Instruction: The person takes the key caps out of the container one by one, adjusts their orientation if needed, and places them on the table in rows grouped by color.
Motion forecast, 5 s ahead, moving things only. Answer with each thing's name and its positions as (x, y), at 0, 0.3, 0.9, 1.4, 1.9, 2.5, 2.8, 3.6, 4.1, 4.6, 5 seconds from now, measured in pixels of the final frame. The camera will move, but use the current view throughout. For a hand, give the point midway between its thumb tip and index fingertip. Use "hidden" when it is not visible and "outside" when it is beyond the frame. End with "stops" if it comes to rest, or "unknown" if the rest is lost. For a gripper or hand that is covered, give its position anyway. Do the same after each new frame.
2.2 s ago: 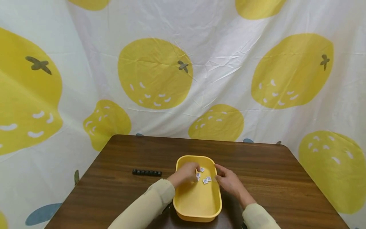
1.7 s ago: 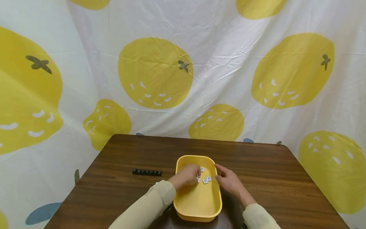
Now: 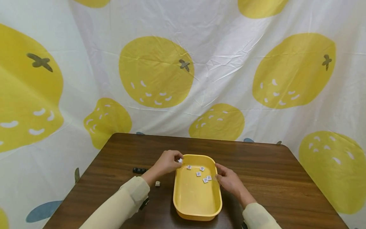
white key cap: (180, 161) (170, 160) (154, 165) (150, 173) (152, 181) stops
left hand: (185, 158) (175, 158) (160, 162) (155, 171) (157, 178) (157, 179) (158, 179) (163, 168) (181, 161) (199, 164) (202, 168)

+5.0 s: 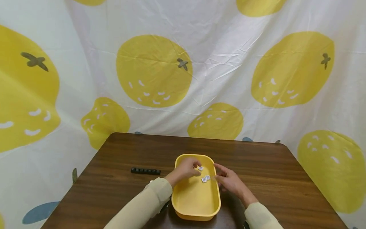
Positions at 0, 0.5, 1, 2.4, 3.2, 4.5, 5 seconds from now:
white key cap: (197, 174) (198, 174) (198, 174) (192, 164) (169, 162) (145, 182) (147, 182)
left hand: (201, 168) (199, 170) (198, 172) (194, 162) (173, 160) (150, 179) (151, 180)

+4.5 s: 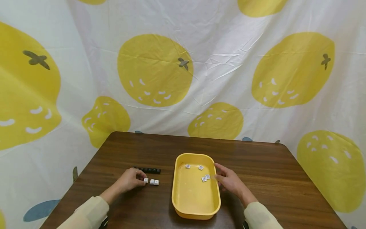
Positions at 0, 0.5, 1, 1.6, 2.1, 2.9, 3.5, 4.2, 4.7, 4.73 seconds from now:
left hand: (150, 178) (152, 179) (152, 179) (156, 170) (180, 163) (205, 171) (204, 176) (203, 176) (202, 174) (202, 174)

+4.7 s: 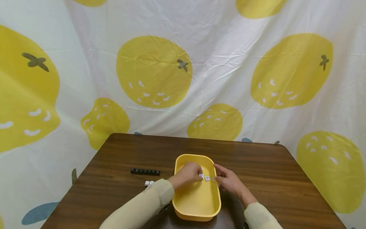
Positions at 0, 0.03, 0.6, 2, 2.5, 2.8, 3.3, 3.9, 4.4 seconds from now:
white key cap: (202, 176) (201, 176) (200, 173) (184, 161) (167, 160) (156, 164) (141, 177) (142, 182) (143, 183)
left hand: (201, 175) (201, 175) (201, 172) (187, 160) (171, 158) (161, 162) (146, 175) (146, 180) (148, 179)

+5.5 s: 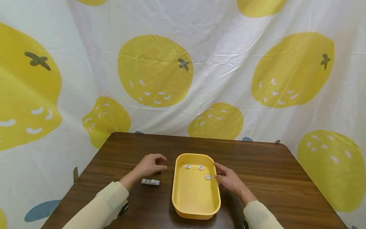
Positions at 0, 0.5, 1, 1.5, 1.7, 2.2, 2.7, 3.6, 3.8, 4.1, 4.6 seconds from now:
white key cap: (208, 177) (208, 177) (208, 177) (208, 177) (208, 177) (207, 178) (206, 180) (202, 175) (200, 172) (198, 168) (192, 164)
left hand: (170, 162) (190, 160) (203, 165) (208, 171) (208, 171) (207, 175) (208, 177) (204, 172) (202, 170) (200, 167) (195, 163)

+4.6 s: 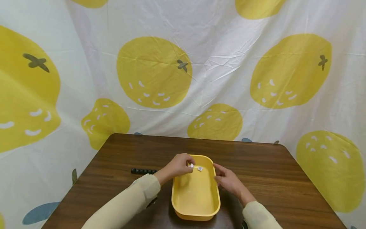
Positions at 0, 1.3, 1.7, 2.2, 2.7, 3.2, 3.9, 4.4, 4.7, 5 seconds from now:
white key cap: (192, 165) (154, 164) (140, 174) (138, 180) stops
left hand: (194, 164) (159, 161) (146, 170) (143, 178) (144, 179) (144, 176) (172, 158) (190, 159) (192, 162) (190, 164)

